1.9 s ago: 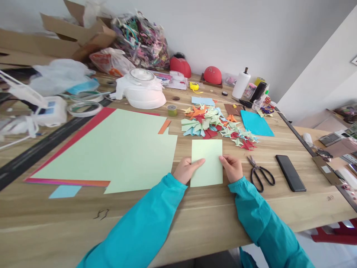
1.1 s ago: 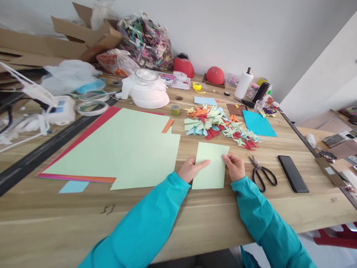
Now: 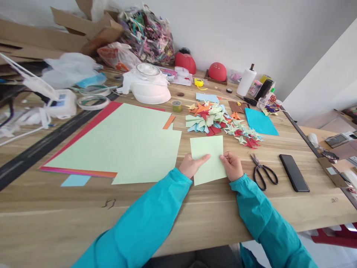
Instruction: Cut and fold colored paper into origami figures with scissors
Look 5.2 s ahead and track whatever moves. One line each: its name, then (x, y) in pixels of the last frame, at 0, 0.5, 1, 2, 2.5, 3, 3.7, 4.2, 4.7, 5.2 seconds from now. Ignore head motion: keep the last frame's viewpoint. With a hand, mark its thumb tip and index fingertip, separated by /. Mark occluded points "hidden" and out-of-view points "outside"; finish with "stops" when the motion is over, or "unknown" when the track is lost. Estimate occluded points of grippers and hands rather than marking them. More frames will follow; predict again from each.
stack of light green paper squares: (208, 159) (202, 153) (198, 148) (194, 145) (187, 143) (185, 143) (195, 145) (189, 145) (194, 148) (195, 147)
black-handled scissors: (261, 170) (261, 170) (261, 170) (233, 154) (227, 168) (224, 175) stops
left hand: (211, 155)/(209, 152) (206, 149)/(203, 149) (200, 145)/(195, 144) (197, 143)/(192, 142) (189, 139)/(184, 139) (187, 138)/(182, 140) (198, 148)/(196, 140) (192, 141)/(188, 139) (196, 143)/(192, 143) (196, 144)/(193, 143)
right hand: (220, 155)/(221, 160) (218, 158)/(219, 164) (231, 155)/(231, 163) (235, 159)/(240, 149) (234, 157)/(216, 166) (232, 158)/(207, 171) (223, 166)/(210, 172) (225, 162)/(205, 174) (227, 160)/(206, 172) (230, 159)/(208, 164)

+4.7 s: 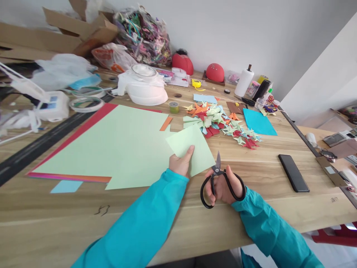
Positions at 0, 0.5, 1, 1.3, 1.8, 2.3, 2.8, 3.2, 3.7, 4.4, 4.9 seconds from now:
stack of light green paper squares: (191, 150) (192, 149) (190, 148) (189, 148) (189, 147) (188, 146) (193, 151) (190, 148) (195, 152) (197, 154) (195, 152)
right hand: (226, 162)/(204, 174) (228, 161)/(206, 166) (230, 162)/(208, 163) (232, 162)/(207, 159) (232, 161)/(207, 158) (232, 161)/(208, 158) (230, 162)/(206, 180) (233, 160)/(207, 165) (233, 159)/(207, 178) (234, 159)/(206, 171) (235, 158)/(209, 164)

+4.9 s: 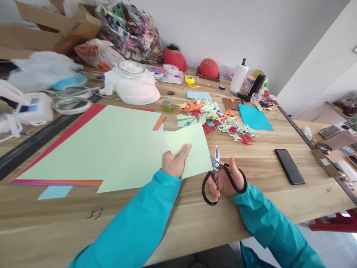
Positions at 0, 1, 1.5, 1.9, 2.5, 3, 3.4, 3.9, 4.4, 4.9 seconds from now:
stack of light green paper squares: (190, 150) (190, 158) (192, 159) (192, 159) (195, 162) (195, 160) (194, 161) (196, 162) (194, 163) (198, 167)
left hand: (189, 145)/(188, 146) (194, 147)/(189, 145) (195, 147)/(190, 145) (195, 147)/(190, 146) (199, 150)/(194, 145) (197, 148)/(191, 147) (197, 149)/(192, 148) (195, 147)/(192, 147) (194, 147)/(190, 147) (198, 150)/(195, 151)
right hand: (230, 154)/(204, 161) (227, 155)/(204, 168) (228, 156)/(205, 171) (229, 155)/(203, 167) (229, 155)/(203, 171) (232, 154)/(205, 159) (230, 155)/(206, 162) (231, 156)/(205, 160) (230, 155)/(204, 166) (230, 156)/(204, 166)

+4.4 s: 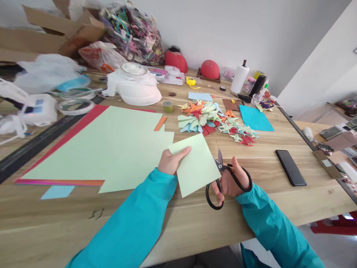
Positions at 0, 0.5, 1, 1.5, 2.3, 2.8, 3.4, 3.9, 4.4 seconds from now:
stack of light green paper squares: (195, 164) (198, 168) (198, 169) (200, 169) (200, 173) (200, 177) (201, 172) (204, 176) (205, 179)
left hand: (195, 147)/(191, 148) (199, 151)/(195, 151) (199, 151)/(195, 150) (200, 151)/(196, 150) (199, 150)/(196, 150) (201, 153)/(198, 153) (198, 150)/(195, 152) (201, 151)/(198, 154) (204, 156)/(201, 155)
right hand: (231, 156)/(205, 167) (231, 157)/(204, 167) (232, 156)/(205, 162) (233, 155)/(209, 157) (232, 156)/(209, 158) (230, 157)/(208, 166) (233, 154)/(209, 157) (233, 154)/(211, 156) (233, 154)/(212, 159)

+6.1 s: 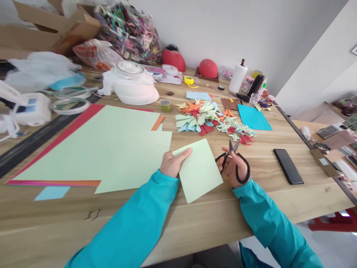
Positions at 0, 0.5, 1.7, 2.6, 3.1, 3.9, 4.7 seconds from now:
stack of light green paper squares: (198, 169) (195, 164) (197, 157) (189, 148) stops
black-handled scissors: (232, 160) (227, 164) (231, 161) (227, 165) (219, 170) stops
left hand: (195, 149)/(192, 151) (192, 146)/(188, 149) (201, 155)/(199, 154) (196, 149)/(187, 142) stops
right hand: (233, 150)/(224, 145) (214, 169)/(215, 155) (219, 162)/(223, 149) (218, 163)/(221, 150) (211, 169)/(213, 161) stops

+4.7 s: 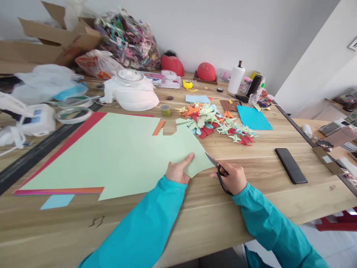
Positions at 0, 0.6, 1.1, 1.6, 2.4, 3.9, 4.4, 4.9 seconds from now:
stack of light green paper squares: (189, 150) (189, 151) (188, 151) (186, 151) (192, 151) (161, 159) stops
light green paper square: hidden hidden hidden hidden hidden (228, 148) (212, 161) (212, 167)
black-handled scissors: (220, 171) (221, 172) (221, 171) (227, 161) (241, 159) (254, 161) stops
left hand: (194, 151)/(186, 144) (195, 151)/(186, 144) (194, 151)/(187, 145) (192, 151)/(186, 147) (195, 151)/(190, 147) (154, 160)/(153, 151) (206, 156)/(197, 137) (202, 159)/(197, 148)
right hand: (211, 173)/(214, 165) (211, 173)/(215, 165) (212, 171)/(216, 166) (223, 162)/(226, 155) (246, 161)/(244, 163) (237, 149)/(239, 158) (226, 154)/(225, 162) (219, 155)/(218, 157)

